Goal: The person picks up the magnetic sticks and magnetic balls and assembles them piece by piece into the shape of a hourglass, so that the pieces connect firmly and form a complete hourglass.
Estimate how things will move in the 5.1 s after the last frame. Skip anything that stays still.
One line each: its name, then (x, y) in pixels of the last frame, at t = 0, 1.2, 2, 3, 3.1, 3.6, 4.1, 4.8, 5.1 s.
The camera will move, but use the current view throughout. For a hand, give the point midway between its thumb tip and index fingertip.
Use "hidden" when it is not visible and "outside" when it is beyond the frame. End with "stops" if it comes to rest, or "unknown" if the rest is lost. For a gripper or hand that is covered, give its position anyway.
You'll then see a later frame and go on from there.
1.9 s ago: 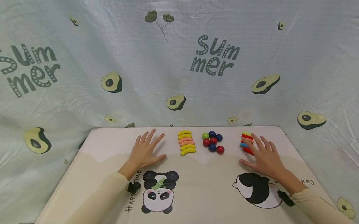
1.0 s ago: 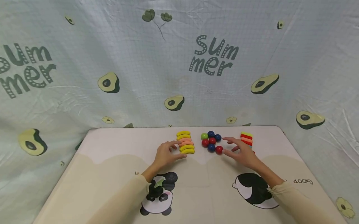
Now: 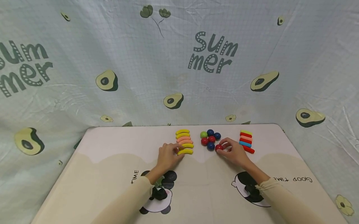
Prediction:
yellow curved magnetic stick: (185, 151) (182, 154) (182, 156) (185, 159) (185, 160) (185, 161) (183, 163) (178, 165) (171, 166)
red magnetic ball: (219, 148) (219, 152) (205, 158) (196, 160) (196, 160) (196, 160) (194, 161) (188, 161) (181, 162)
left hand: (181, 151) (180, 154) (179, 157) (182, 160) (183, 161) (186, 161) (185, 163) (181, 163) (174, 164)
right hand: (216, 148) (217, 153) (203, 159) (194, 160) (194, 160) (193, 160) (192, 160) (192, 154) (188, 149)

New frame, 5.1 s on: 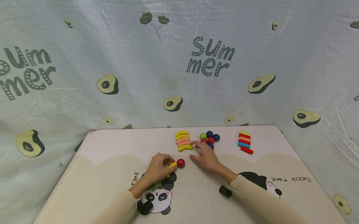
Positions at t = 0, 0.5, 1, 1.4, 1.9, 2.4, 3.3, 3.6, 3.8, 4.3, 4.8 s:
yellow curved magnetic stick: (171, 167) (167, 169) (168, 168) (167, 169) (167, 169) (167, 167) (171, 171) (171, 171) (171, 171) (172, 173) (173, 175)
yellow curved magnetic stick: (186, 147) (185, 148) (187, 150) (190, 153) (189, 153) (193, 153) (201, 161) (198, 161) (196, 162) (193, 163) (192, 163)
right hand: (188, 150) (185, 149) (187, 151) (188, 153) (184, 153) (190, 154) (196, 160) (193, 161) (190, 161) stops

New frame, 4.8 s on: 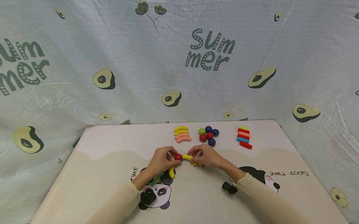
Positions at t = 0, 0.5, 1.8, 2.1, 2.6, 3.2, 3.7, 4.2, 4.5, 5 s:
yellow curved magnetic stick: (172, 170) (173, 171) (180, 176) stops
red magnetic ball: (178, 158) (178, 158) (176, 163) (175, 162) hidden hidden (173, 166) stops
yellow curved magnetic stick: (191, 158) (190, 157) (184, 155) (184, 155) (184, 155) (182, 154) (178, 153) stops
dark blue magnetic ball: (211, 142) (211, 142) (211, 142) (212, 142) (214, 144) (215, 147) (216, 148) (207, 151) (201, 152) (191, 152)
right hand: (187, 158) (186, 156) (209, 143) (208, 143) (209, 144) (211, 147) (213, 148) (205, 152) (199, 153) (189, 153)

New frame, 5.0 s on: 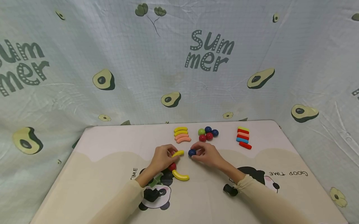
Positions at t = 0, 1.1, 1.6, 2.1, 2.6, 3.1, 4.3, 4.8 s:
red magnetic ball: (172, 166) (173, 167) (172, 168) (170, 172) (166, 173) stops
yellow curved magnetic stick: (176, 154) (178, 154) (177, 155) (173, 157) (168, 159) stops
dark blue magnetic ball: (192, 153) (189, 153) (188, 154) (183, 154) (178, 156) (176, 156) stops
pink curved magnetic stick: (184, 139) (184, 139) (184, 139) (184, 139) (184, 139) (183, 139) (191, 148) (193, 151)
left hand: (176, 155) (179, 154) (179, 155) (174, 157) (170, 158) (167, 158) (171, 158) (171, 157)
right hand: (189, 154) (186, 154) (186, 154) (181, 155) (184, 145) (183, 140) (190, 149) (192, 151)

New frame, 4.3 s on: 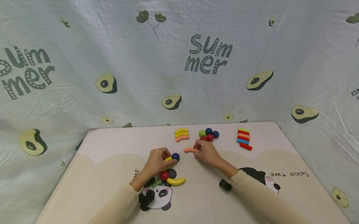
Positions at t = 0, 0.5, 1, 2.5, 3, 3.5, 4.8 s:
yellow curved magnetic stick: (176, 182) (176, 182) (177, 183) (179, 181) (179, 180) (179, 180) (183, 178)
pink curved magnetic stick: (191, 150) (194, 152) (193, 153) (201, 155) (193, 157) (188, 158) (183, 155)
right hand: (191, 151) (193, 153) (189, 153) (196, 154) (188, 156) (182, 157) (179, 154)

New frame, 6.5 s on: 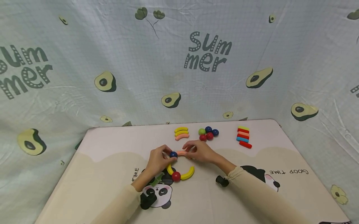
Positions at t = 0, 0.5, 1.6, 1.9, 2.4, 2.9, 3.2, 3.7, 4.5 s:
yellow curved magnetic stick: (169, 167) (169, 168) (169, 169) (169, 170) (169, 170) (168, 170) (167, 170) (168, 175) (168, 176)
pink curved magnetic stick: (185, 154) (185, 153) (182, 153) (183, 153) (183, 153) (182, 153) (179, 152) (175, 153) (173, 154)
dark blue magnetic ball: (215, 133) (215, 133) (215, 133) (215, 133) (216, 133) (218, 134) (218, 133) (219, 134) (216, 144)
left hand: (172, 155) (172, 155) (170, 156) (172, 155) (179, 153) (182, 153) (177, 153) (172, 154) (173, 155)
right hand: (182, 152) (196, 147) (213, 132) (212, 132) (214, 133) (215, 135) (216, 134) (215, 135) (213, 146)

